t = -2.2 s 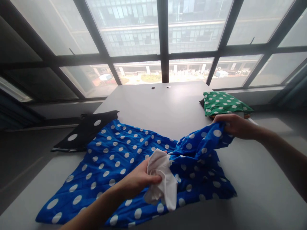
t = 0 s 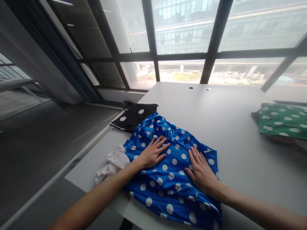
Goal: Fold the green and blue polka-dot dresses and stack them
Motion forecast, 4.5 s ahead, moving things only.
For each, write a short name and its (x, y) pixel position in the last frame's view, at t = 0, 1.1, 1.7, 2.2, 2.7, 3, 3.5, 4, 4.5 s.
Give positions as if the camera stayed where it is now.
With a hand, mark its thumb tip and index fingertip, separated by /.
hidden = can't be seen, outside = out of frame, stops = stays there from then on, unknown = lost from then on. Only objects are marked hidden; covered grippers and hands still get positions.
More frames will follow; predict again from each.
blue polka-dot dress: (173, 167) (209, 159) (214, 162) (211, 161) (211, 160) (210, 160) (209, 161) (207, 160) (210, 160)
left hand: (165, 155)/(170, 144) (189, 117)/(187, 112) (194, 152)/(198, 141) unknown
right hand: (187, 168)/(188, 150) (245, 148)/(249, 141) (241, 168)/(247, 156) (300, 203)/(292, 192) outside/(304, 217) (300, 183)/(292, 181) (247, 149)/(253, 142) (245, 159)/(250, 148) (261, 170)/(266, 159)

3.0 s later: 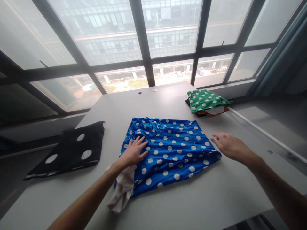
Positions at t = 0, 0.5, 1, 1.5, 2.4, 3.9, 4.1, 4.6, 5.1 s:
left hand: (149, 151)/(150, 141) (158, 139)/(158, 130) unknown
right hand: (211, 139)/(211, 139) (188, 130)/(191, 123) (188, 138)/(190, 129) (198, 141)/(200, 132) stops

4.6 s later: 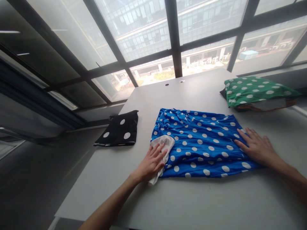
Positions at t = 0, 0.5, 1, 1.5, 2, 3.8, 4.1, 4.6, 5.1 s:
blue polka-dot dress: (198, 144) (197, 144) (192, 139) (187, 138) (190, 139) (187, 140) (191, 145) (177, 132) (176, 141)
left hand: (165, 164)/(168, 150) (184, 156)/(185, 142) (223, 154)/(228, 144) (266, 157)/(263, 158) (248, 145)/(245, 137) unknown

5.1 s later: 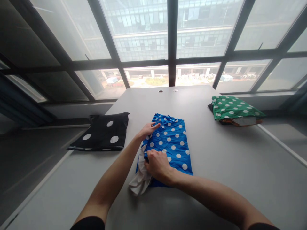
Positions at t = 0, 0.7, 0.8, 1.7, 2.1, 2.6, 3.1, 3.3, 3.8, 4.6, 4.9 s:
left hand: (161, 124)/(159, 127) (155, 124)/(156, 123) (154, 124)/(154, 120) (166, 132)/(164, 125) (166, 132)/(164, 125) (165, 132)/(163, 125) (166, 131)/(163, 124) (169, 131)/(166, 124) (185, 135)/(185, 129) (184, 131)/(186, 124) (181, 129)/(181, 122)
right hand: (146, 160)/(148, 158) (145, 161)/(143, 161) (156, 148)/(151, 148) (168, 130)/(174, 123) (172, 122)/(177, 117) (164, 141)/(165, 131) (191, 179)/(187, 174) (193, 179)/(190, 178) (197, 177)/(201, 187) (189, 150)/(185, 150) (173, 164)/(171, 149)

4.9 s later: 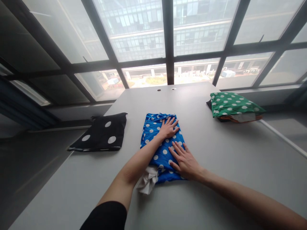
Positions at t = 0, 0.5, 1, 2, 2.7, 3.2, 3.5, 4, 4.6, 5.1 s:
blue polka-dot dress: (163, 149) (164, 149) (163, 150) (163, 149) (163, 148) (164, 148) (164, 147) (167, 156) (165, 145) (166, 143)
left hand: (179, 127)/(178, 120) (176, 120)/(173, 114) (161, 125)/(156, 119) (144, 173)/(147, 174) (153, 170)/(154, 167) (153, 167)/(156, 167) (142, 177)/(157, 166) (148, 179)/(160, 178) (153, 133)/(152, 135) (152, 130)/(151, 131)
right hand: (170, 162)/(168, 147) (175, 177)/(170, 159) (166, 152)/(164, 141) (194, 179)/(184, 178) (193, 178)/(184, 176) (193, 177)/(186, 176) (192, 172)/(187, 176) (198, 176)/(190, 174) (179, 127)/(179, 128) (177, 126)/(178, 124)

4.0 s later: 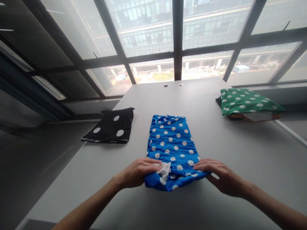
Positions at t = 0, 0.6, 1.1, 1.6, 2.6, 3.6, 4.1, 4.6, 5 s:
blue polka-dot dress: (173, 152) (171, 141) (171, 139) (170, 142) (171, 144) (172, 143) (174, 144) (183, 149) (182, 148)
left hand: (154, 173)/(165, 172) (159, 129)/(158, 131) (159, 126)/(157, 127) (155, 133)/(151, 130) (171, 134)/(168, 126) (166, 142)/(168, 132) (174, 151)/(168, 137) (187, 135)/(190, 128) (179, 129)/(179, 121)
right hand: (205, 174)/(197, 171) (185, 123)/(185, 125) (184, 123)/(185, 121) (181, 123)/(183, 118) (175, 133)/(181, 125) (180, 133)/(186, 125) (190, 137)/(190, 128) (181, 146)/(187, 135) (190, 150)/(200, 138)

